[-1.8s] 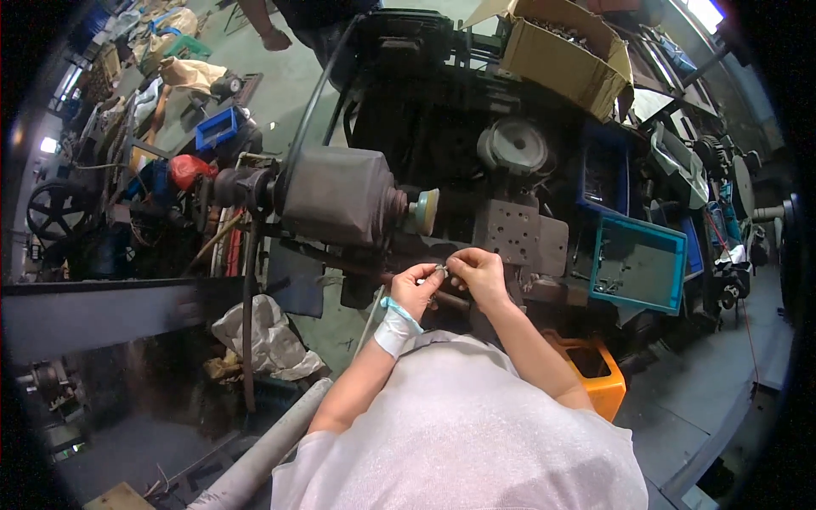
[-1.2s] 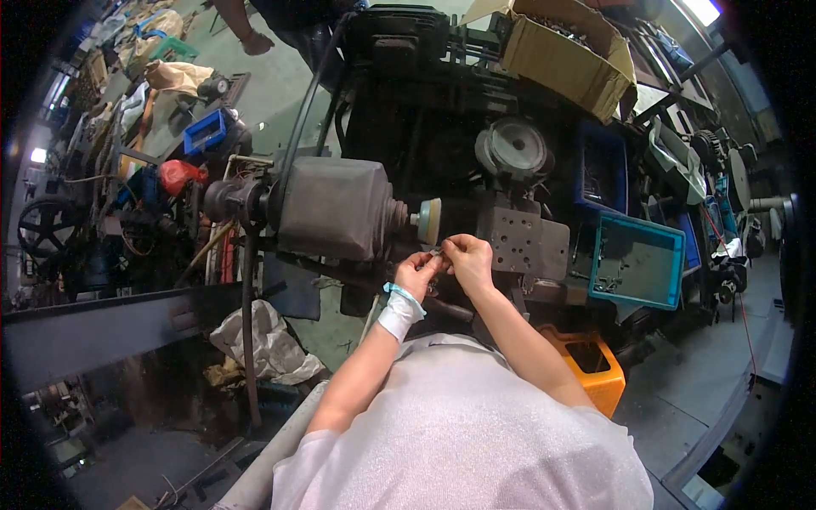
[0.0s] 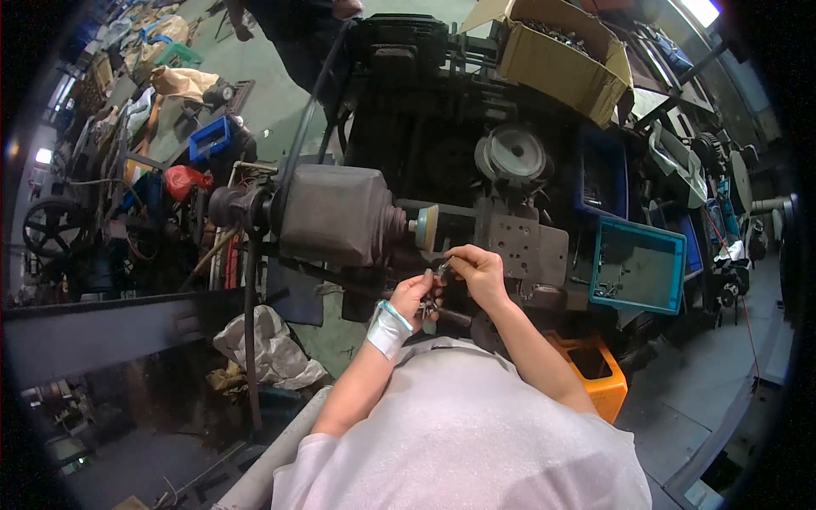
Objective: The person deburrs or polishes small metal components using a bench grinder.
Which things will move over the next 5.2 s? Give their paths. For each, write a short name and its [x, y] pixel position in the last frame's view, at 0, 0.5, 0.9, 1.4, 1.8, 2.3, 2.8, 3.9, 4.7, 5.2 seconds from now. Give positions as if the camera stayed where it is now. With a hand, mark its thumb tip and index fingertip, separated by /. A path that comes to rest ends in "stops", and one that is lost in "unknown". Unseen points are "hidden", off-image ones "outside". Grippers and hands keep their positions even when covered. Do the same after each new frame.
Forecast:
small metal part: [442, 269] [440, 264] [433, 253] [433, 254] hidden hidden hidden hidden hidden hidden
small metal part: hidden hidden hidden hidden hidden [433, 276] [433, 256] [442, 267] [432, 254] hidden
left hand: [431, 272]/[441, 281] [436, 266]/[438, 268] [433, 256]/[434, 260] [431, 255]/[433, 258] [414, 265]/[436, 263] [432, 280]/[434, 277] [439, 262]/[441, 267] [432, 262]/[438, 272] [431, 253]/[435, 257] [414, 260]/[436, 270]
right hand: [455, 259]/[449, 256] [448, 257]/[446, 256] [442, 246]/[440, 244] [441, 244]/[439, 243] [455, 263]/[452, 267] [443, 269]/[442, 267] [442, 247]/[442, 246] [447, 258]/[442, 253] [439, 241]/[438, 240] [461, 254]/[458, 252]

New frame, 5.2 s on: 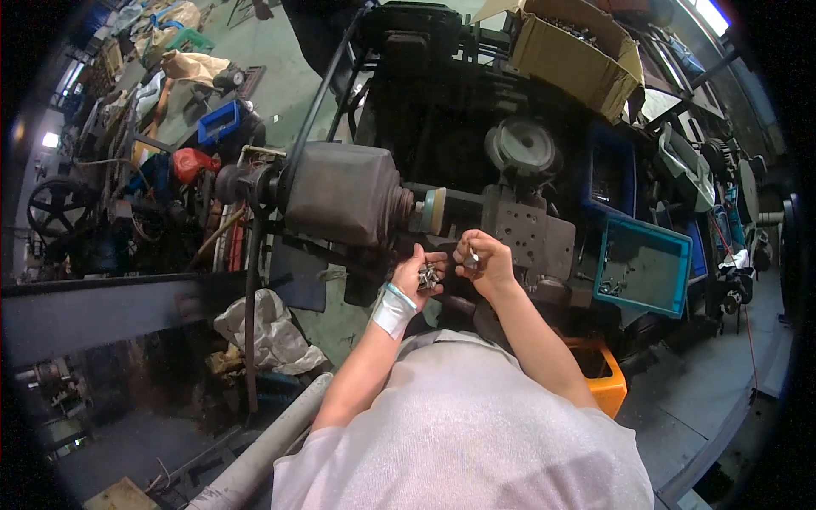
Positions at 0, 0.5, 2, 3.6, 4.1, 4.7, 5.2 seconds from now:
left hand: [420, 243]/[442, 254] [423, 248]/[447, 268] [441, 239]/[443, 247] [438, 240]/[441, 244] [424, 244]/[448, 255] [439, 262]/[443, 261] [442, 254]/[443, 255]
right hand: [467, 239]/[464, 236] [441, 273]/[437, 263] [446, 227]/[445, 229] [446, 229]/[444, 229] [466, 245]/[464, 247] [454, 264]/[455, 256] [450, 239]/[449, 242]

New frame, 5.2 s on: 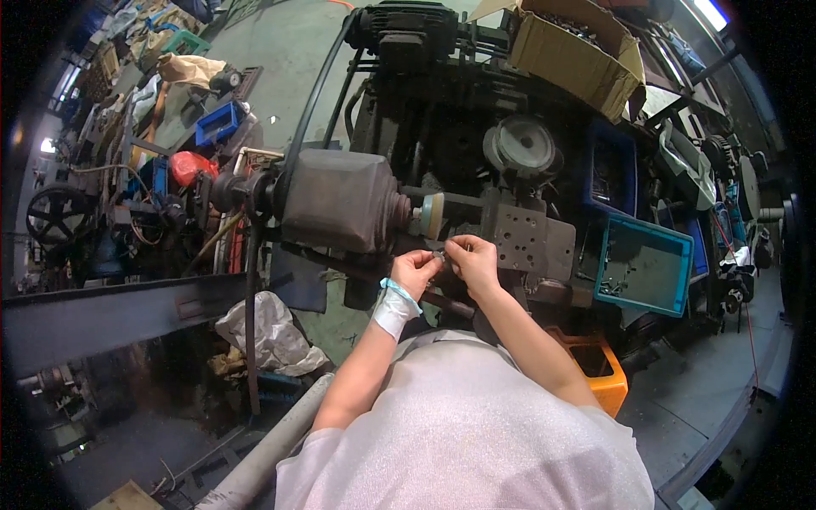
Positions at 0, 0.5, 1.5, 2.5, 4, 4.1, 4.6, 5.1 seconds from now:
bunch of small metal parts: hidden hidden hidden [472, 260] hidden hidden [465, 242] [463, 240]
left hand: [440, 259]/[441, 260] [440, 249]/[440, 253] [441, 252]/[443, 256] [425, 248]/[439, 255] [438, 249]/[439, 252] [437, 248]/[439, 250] [436, 250]/[436, 254] [441, 255]/[442, 262]
right hand: [448, 243]/[447, 246] [445, 230]/[445, 233] [449, 242]/[448, 242] [468, 239]/[467, 239] [445, 235]/[448, 236] [443, 234]/[446, 235] [448, 239]/[449, 236] [451, 247]/[450, 245]

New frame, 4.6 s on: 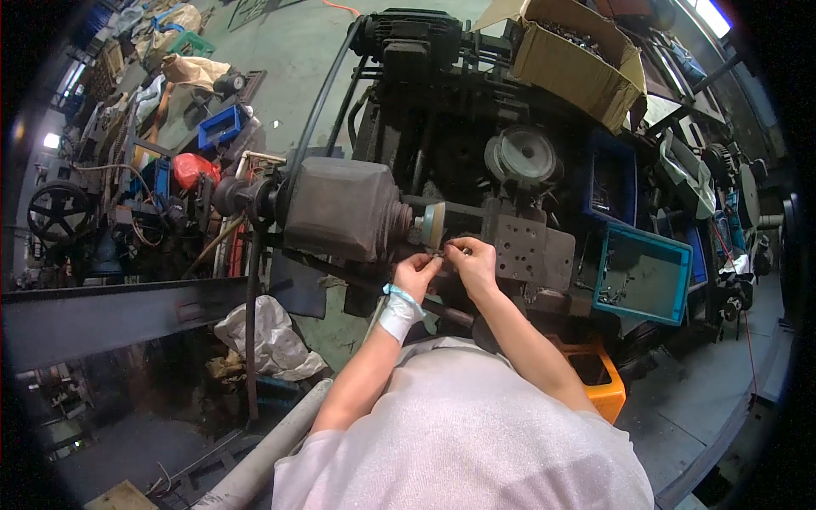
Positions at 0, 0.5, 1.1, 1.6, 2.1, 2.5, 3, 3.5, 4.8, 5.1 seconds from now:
bunch of small metal parts: [465, 251] [464, 250] [461, 248] [477, 271] hidden hidden hidden [463, 245] stops
small metal part: hidden hidden hidden hidden hidden [443, 272] [439, 253] stops
left hand: [437, 259]/[437, 262] [442, 264]/[443, 271] [439, 257]/[439, 262] [427, 260]/[439, 267] [424, 266]/[439, 268] [442, 277]/[441, 273] [441, 257]/[441, 261] [439, 252]/[438, 257] stops
right hand: [449, 248]/[450, 245] [452, 256]/[451, 254] [445, 244]/[446, 242] [475, 250]/[471, 250] [433, 294]/[432, 277] [453, 263]/[450, 267] [449, 244]/[449, 245] [447, 241]/[447, 242] stops

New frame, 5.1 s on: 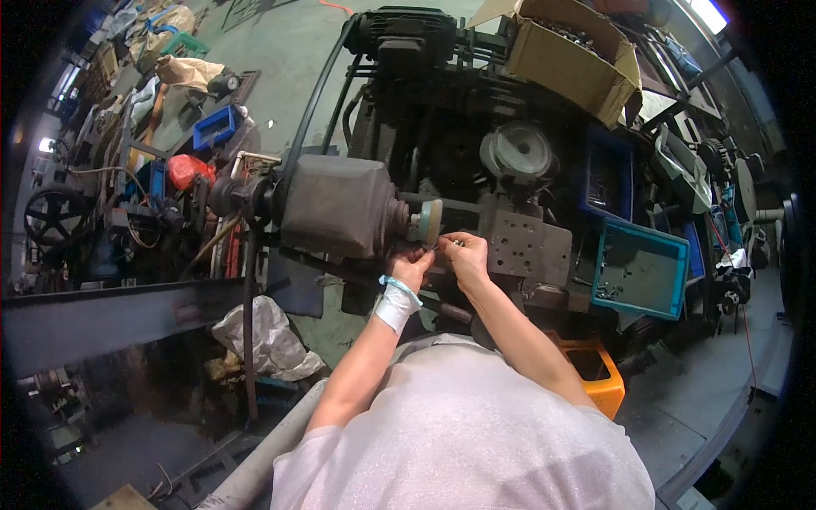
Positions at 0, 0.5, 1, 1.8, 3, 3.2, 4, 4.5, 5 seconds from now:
bunch of small metal parts: [459, 242] [534, 225] hidden hidden hidden hidden hidden hidden hidden
small metal part: hidden hidden hidden [438, 273] [433, 251] [439, 260] [434, 250] [433, 251] [440, 269]
left hand: [432, 250]/[432, 256] [420, 277]/[432, 284] [434, 298]/[439, 276] [441, 278]/[441, 274] [437, 253]/[439, 261] [431, 260]/[437, 268] [436, 254]/[436, 256] [436, 251]/[435, 256] [441, 274]/[441, 271]
right hand: [442, 240]/[440, 240] [540, 202]/[534, 201] [563, 133]/[554, 138] [448, 267]/[447, 268] [443, 242]/[442, 241] [448, 251]/[446, 247] [443, 242]/[441, 241] [442, 241]/[440, 241] [453, 267]/[452, 261]

